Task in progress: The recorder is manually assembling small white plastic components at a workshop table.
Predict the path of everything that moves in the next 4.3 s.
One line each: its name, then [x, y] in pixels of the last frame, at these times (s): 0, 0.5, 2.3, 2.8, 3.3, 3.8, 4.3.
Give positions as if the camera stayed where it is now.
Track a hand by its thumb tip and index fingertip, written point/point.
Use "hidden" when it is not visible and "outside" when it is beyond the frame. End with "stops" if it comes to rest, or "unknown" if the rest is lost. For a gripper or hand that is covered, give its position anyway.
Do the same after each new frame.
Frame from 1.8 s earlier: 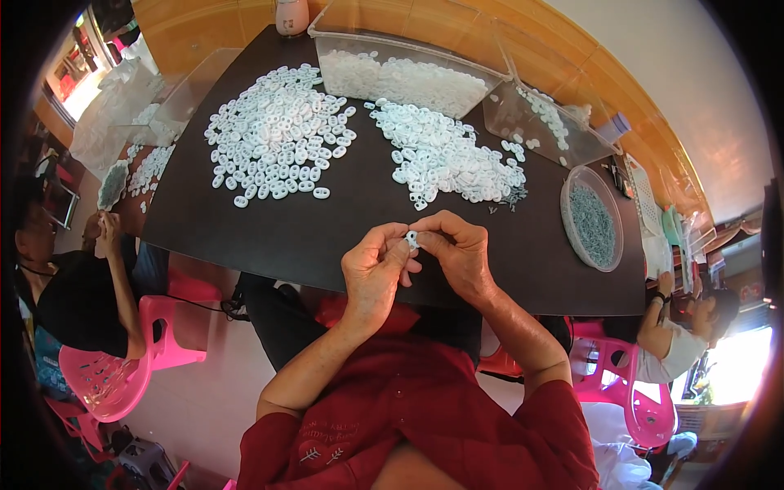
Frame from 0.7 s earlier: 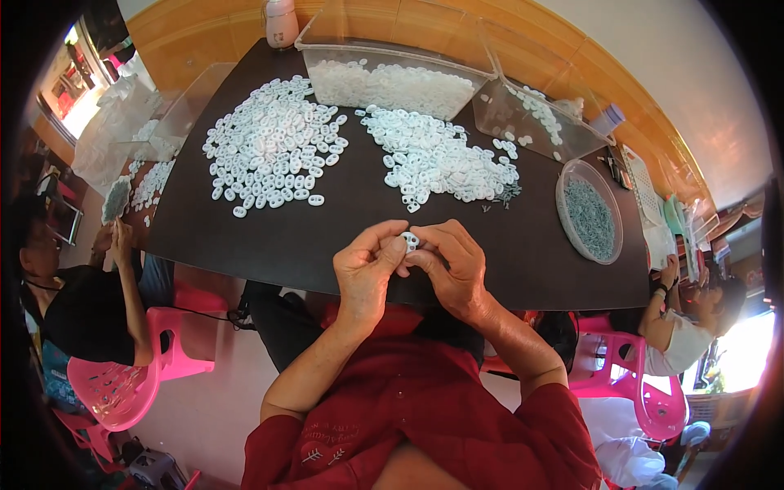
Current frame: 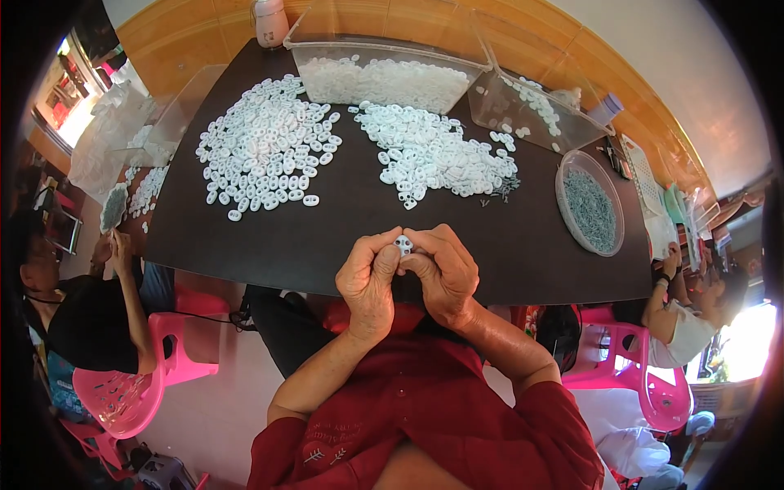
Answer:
white plastic cord lock: [403, 245] [404, 249] [408, 260] [402, 262] [438, 237] [568, 94] hidden
left hand: [393, 249]/[400, 234] [391, 252]/[401, 237] [393, 264]/[400, 250] [391, 269]/[397, 253] [411, 252]/[409, 223] [380, 204]/[384, 190] [400, 221]/[406, 214]
right hand: [411, 252]/[409, 233] [405, 261]/[409, 239] [403, 267]/[415, 242] [399, 263]/[407, 250] [439, 237]/[448, 232] [576, 90]/[577, 83] [513, 187]/[511, 177]

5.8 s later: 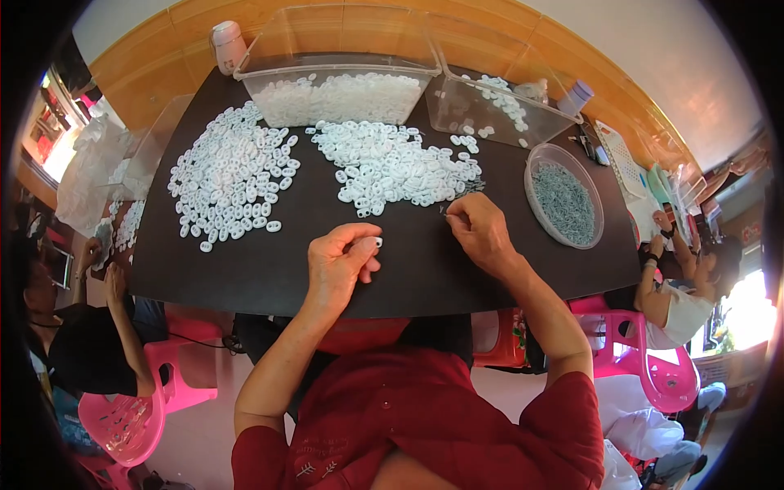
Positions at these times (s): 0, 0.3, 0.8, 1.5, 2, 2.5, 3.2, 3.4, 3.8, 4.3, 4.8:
small metal spring: [445, 214] [408, 243] [392, 253] [384, 254] [378, 248] [374, 250] stops
left hand: [371, 240]/[374, 225] [380, 240]/[385, 234] [384, 252]/[389, 247] [376, 249]/[380, 251] [369, 246]/[375, 245] [364, 249]/[371, 244] [366, 254]/[373, 250] [365, 252]/[373, 249] [362, 249]/[371, 246] stops
right hand: [454, 217]/[455, 213] [417, 244]/[417, 229] [399, 254]/[396, 238] [391, 256]/[389, 240] [384, 252]/[383, 237] [383, 254]/[380, 238] [380, 257]/[373, 241] [379, 256]/[374, 242] [379, 254]/[376, 246] [395, 214]/[401, 210] [390, 210]/[399, 207]

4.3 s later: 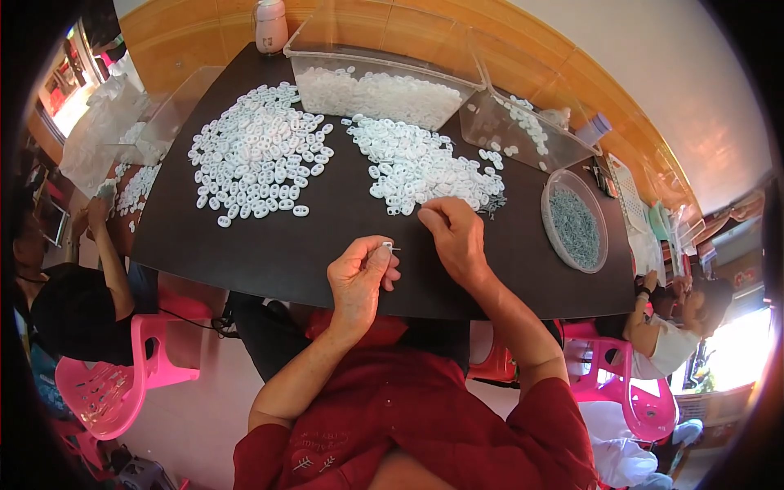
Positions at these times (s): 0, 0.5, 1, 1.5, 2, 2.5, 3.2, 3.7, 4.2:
white oval plastic shell: hidden [413, 211] [410, 228] [408, 243] [399, 242] [396, 241] [391, 245] stops
right hand: [423, 216]/[429, 213] [415, 212]/[423, 210] [414, 231]/[408, 216] [417, 233]/[407, 243] [408, 241]/[398, 238] [404, 242]/[399, 239] [400, 244]/[392, 239] stops

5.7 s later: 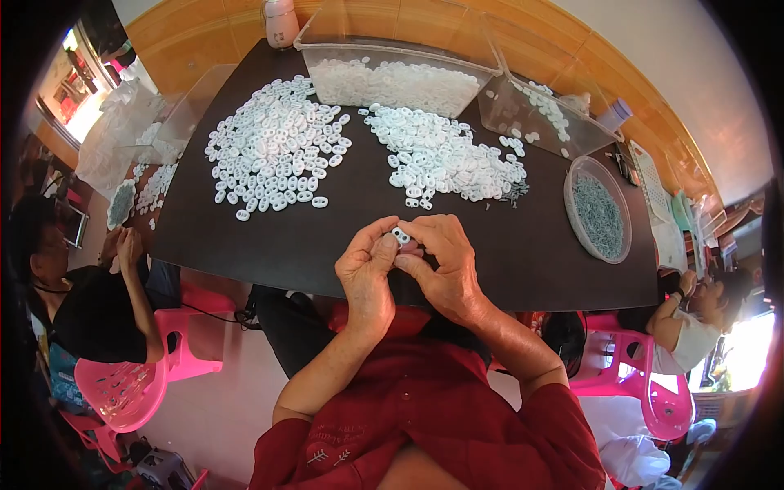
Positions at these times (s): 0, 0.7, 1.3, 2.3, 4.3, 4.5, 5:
left hand: [390, 235]/[394, 219] [390, 233]/[398, 225] [401, 240]/[406, 232] [400, 245]/[400, 231] [392, 241]/[393, 225] stops
right hand: [406, 257]/[404, 230] [413, 249]/[408, 226] [418, 241]/[410, 227] [417, 238]/[412, 225] [404, 248]/[400, 232] stops

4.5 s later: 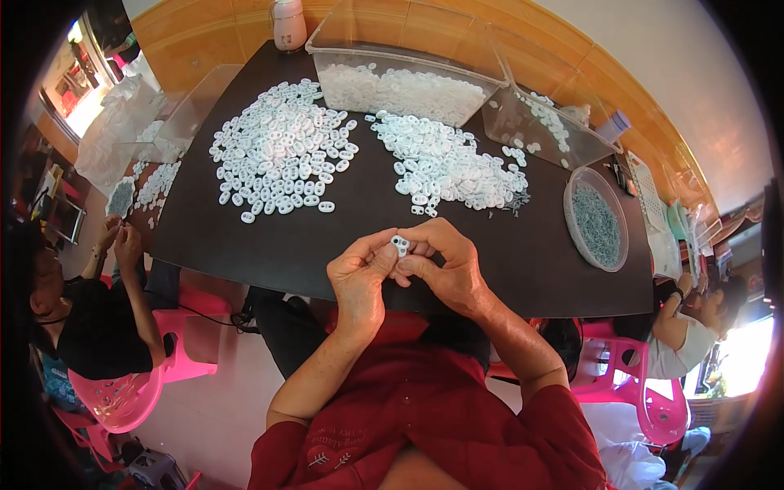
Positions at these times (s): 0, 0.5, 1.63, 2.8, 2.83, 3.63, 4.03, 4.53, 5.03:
small white plastic insert: [402, 250] [400, 250] [402, 256] [395, 260] [395, 260] [394, 273] [396, 275] [409, 261] hidden
white oval plastic shell: [399, 243] [400, 244] [401, 250] [395, 255] [395, 255] [394, 267] [396, 270] [409, 259] [560, 120]
left hand: [393, 244]/[397, 232] [391, 250]/[396, 235] [390, 257]/[396, 238] [385, 262]/[390, 250] [384, 262]/[389, 250] [381, 276]/[385, 261] [384, 273]/[387, 263] [392, 265]/[401, 246] [383, 269]/[386, 252]
right hand: [408, 261]/[403, 241] [409, 258]/[406, 236] [408, 265]/[407, 242] [403, 263]/[402, 244] [402, 263]/[401, 244] [390, 273]/[401, 254] [390, 273]/[403, 258] [411, 263]/[420, 248] [565, 127]/[566, 122]

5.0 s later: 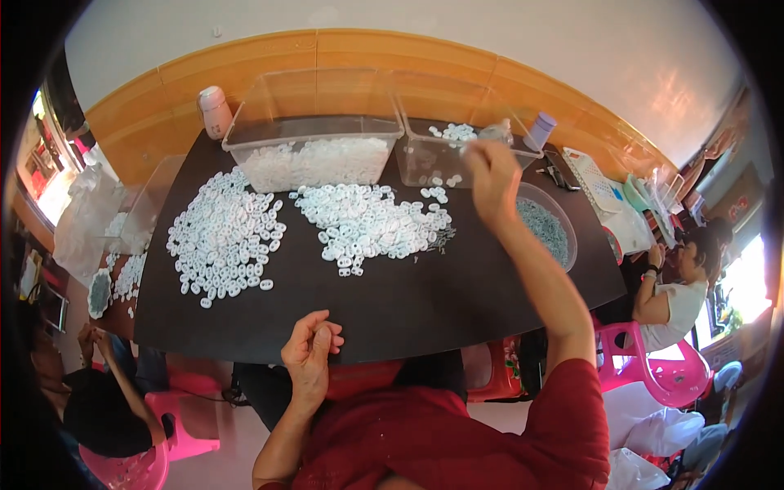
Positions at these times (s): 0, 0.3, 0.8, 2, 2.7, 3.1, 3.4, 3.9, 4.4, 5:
small white plastic insert: [344, 272] [344, 272] [347, 270] hidden hidden hidden hidden hidden [363, 273] [357, 300]
small metal spring: hidden hidden hidden hidden [375, 285] [377, 285] [383, 280] [391, 275] [392, 279] [366, 301]
left hand: [326, 327]/[327, 312] [333, 315]/[336, 303] [342, 278]/[346, 273] [340, 303]/[337, 298] [362, 296]/[363, 288] [375, 282]/[374, 286] [381, 270]/[376, 283] [383, 262]/[374, 269] [364, 275]/[366, 269] [358, 302]/[361, 298]
right hand: [471, 154]/[472, 148] [475, 133]/[477, 125] [439, 237]/[436, 231] [415, 260]/[414, 253] [384, 284]/[387, 282] [379, 290]/[383, 280] [386, 285]/[388, 272] [397, 279]/[397, 264] [398, 281]/[396, 277] [375, 301]/[373, 298]

